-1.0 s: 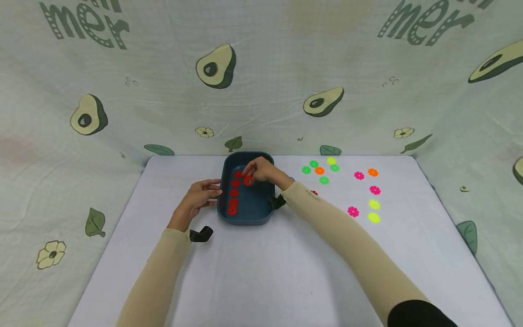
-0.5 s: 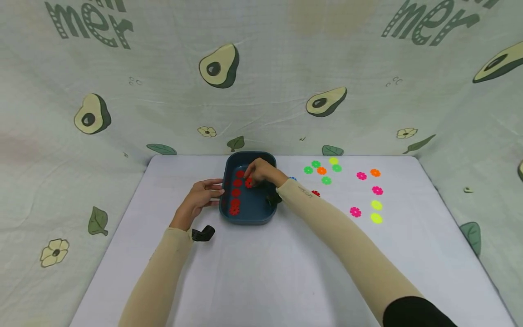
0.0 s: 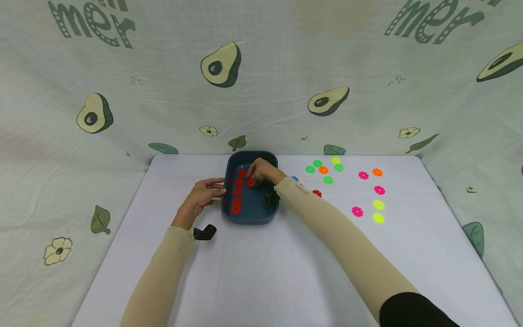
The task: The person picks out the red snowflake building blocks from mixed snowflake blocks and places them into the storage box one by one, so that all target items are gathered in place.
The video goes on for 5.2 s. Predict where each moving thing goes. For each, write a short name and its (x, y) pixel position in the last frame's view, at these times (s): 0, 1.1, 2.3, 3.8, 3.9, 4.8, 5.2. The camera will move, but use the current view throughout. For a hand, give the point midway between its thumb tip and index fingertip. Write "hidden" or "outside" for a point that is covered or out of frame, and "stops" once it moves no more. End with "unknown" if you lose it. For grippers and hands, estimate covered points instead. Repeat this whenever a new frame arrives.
red snowflake block: (317, 193) (317, 193) (317, 193) (319, 192) (319, 193) (314, 189) (306, 186)
right hand: (252, 183) (261, 175) (324, 187) (320, 194) (321, 194) (317, 186) (308, 182)

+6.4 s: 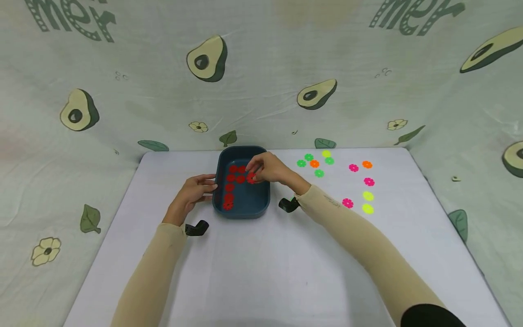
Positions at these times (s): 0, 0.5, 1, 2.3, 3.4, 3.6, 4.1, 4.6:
red snowflake block: (252, 178) (242, 181) (240, 183) (241, 187) stops
right hand: (252, 175) (240, 180) (238, 181) (241, 186) (256, 171) (267, 168) (289, 174) (299, 178)

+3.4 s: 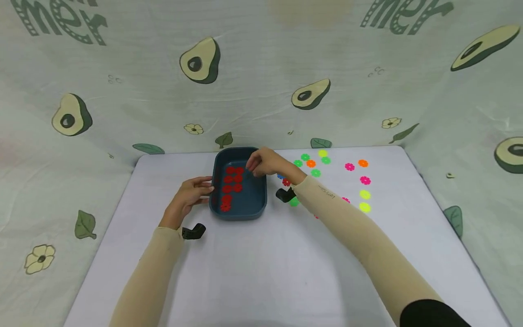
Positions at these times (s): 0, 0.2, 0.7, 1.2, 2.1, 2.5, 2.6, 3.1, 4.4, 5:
red snowflake block: (295, 187) (295, 187) (295, 187) (295, 187) (295, 188) (294, 187) (295, 187) (295, 189) (285, 185) (273, 181)
right hand: (252, 172) (263, 169) (285, 175) (296, 178) (297, 186) (295, 187) (295, 187) (298, 186) (288, 182) (276, 178)

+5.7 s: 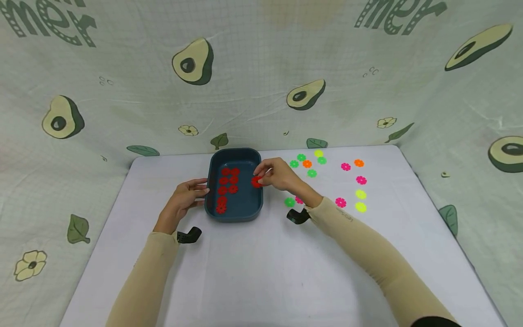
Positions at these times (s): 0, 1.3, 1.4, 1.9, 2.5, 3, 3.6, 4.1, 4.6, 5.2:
red snowflake block: (257, 182) (233, 189) (232, 190) (232, 195) (232, 197) stops
right hand: (259, 179) (232, 187) (231, 188) (231, 193) (232, 196) (232, 195) (247, 183) (277, 176) (290, 177) (286, 180)

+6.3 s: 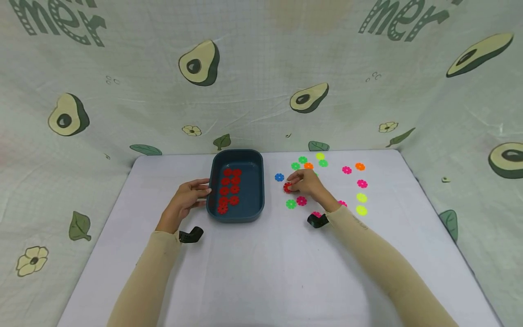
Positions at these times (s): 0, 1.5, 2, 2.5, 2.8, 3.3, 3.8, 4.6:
red snowflake block: (288, 187) (253, 182) (237, 190) (232, 198) (232, 201) (233, 203) (234, 206) (235, 210)
right hand: (290, 185) (253, 182) (236, 188) (229, 196) (228, 200) (229, 201) stops

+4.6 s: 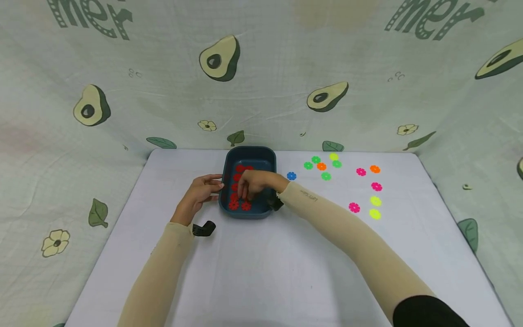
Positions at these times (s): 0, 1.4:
right hand: (245, 200) (314, 187)

